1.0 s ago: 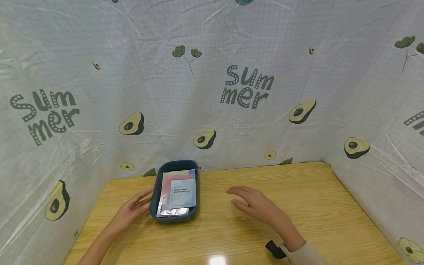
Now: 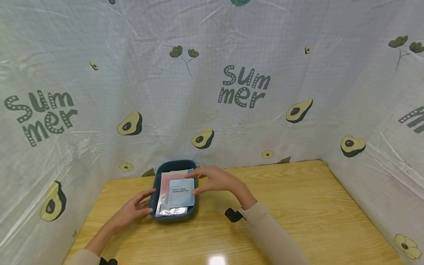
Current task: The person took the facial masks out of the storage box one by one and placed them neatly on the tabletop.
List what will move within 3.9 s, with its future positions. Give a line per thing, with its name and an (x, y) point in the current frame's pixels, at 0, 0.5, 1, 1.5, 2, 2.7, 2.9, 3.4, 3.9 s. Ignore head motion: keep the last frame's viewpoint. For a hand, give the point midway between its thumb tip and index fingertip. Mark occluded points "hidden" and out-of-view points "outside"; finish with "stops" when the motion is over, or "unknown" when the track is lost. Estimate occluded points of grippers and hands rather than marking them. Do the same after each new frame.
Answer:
small light blue mask packet: (182, 193) (182, 193) (182, 193) (182, 193) (181, 198) (174, 200) (172, 197) (172, 185) (170, 180)
right hand: (186, 186) (173, 179) (166, 181) (167, 186) (170, 193) (172, 191) (171, 188) (171, 177) (170, 174)

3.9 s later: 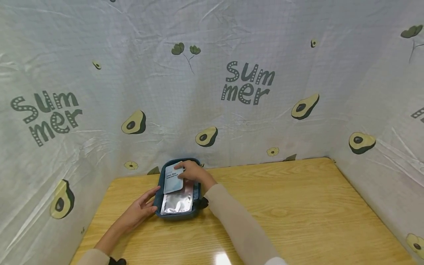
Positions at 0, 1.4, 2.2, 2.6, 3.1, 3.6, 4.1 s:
small light blue mask packet: (174, 179) (213, 166) (224, 173) (223, 175) stops
right hand: (174, 173) (213, 164) (224, 171) (223, 173) (222, 174) (221, 175) (215, 171)

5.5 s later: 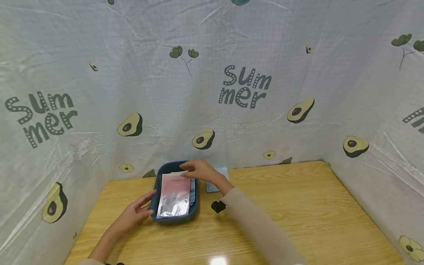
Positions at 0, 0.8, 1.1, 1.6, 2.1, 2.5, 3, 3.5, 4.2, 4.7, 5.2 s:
pink and silver mask packet: (176, 196) (176, 196) (175, 196) (176, 196) (176, 194) (175, 195) (174, 195) (173, 196) (175, 185) (191, 169) (213, 173)
right hand: (178, 171) (165, 178) (165, 182) (170, 183) (168, 181) (170, 182) (170, 189) (173, 193) (174, 181) (192, 163) (213, 168)

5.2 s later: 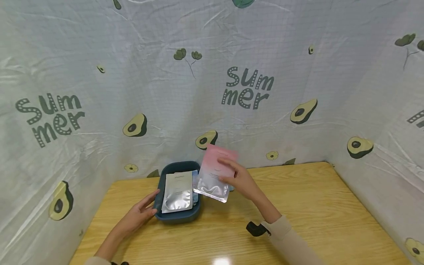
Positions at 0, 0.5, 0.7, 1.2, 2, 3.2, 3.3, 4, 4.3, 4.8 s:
pink and silver mask packet: (216, 173) (231, 176) (238, 174) (246, 176) (254, 177) (252, 181) (252, 181) (246, 183) stops
right hand: (216, 169) (231, 175) (238, 174) (245, 176) (253, 177) (252, 180) (251, 180) (246, 183) stops

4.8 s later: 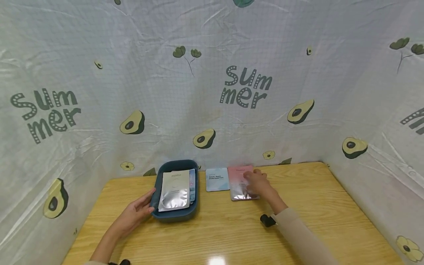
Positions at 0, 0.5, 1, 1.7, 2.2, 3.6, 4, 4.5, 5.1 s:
cream and silver mask packet: (175, 191) (175, 191) (175, 191) (175, 190) (173, 193) (172, 190) (174, 186) (176, 182) (176, 178)
right hand: (242, 180) (208, 170) (184, 166) (169, 172) (170, 175) (169, 184) (170, 180) (173, 176) (173, 171)

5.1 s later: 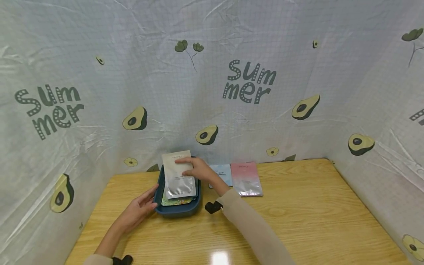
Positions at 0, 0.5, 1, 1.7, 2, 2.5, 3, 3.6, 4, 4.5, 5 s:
cream and silver mask packet: (179, 174) (183, 174) (190, 172) (206, 172) (210, 173) (218, 171) (224, 169) (232, 177) (238, 179) (244, 179) (256, 177)
right hand: (176, 168) (180, 167) (188, 165) (204, 166) (207, 166) (215, 165) (222, 163) (227, 172) (235, 174) (245, 176) (258, 174)

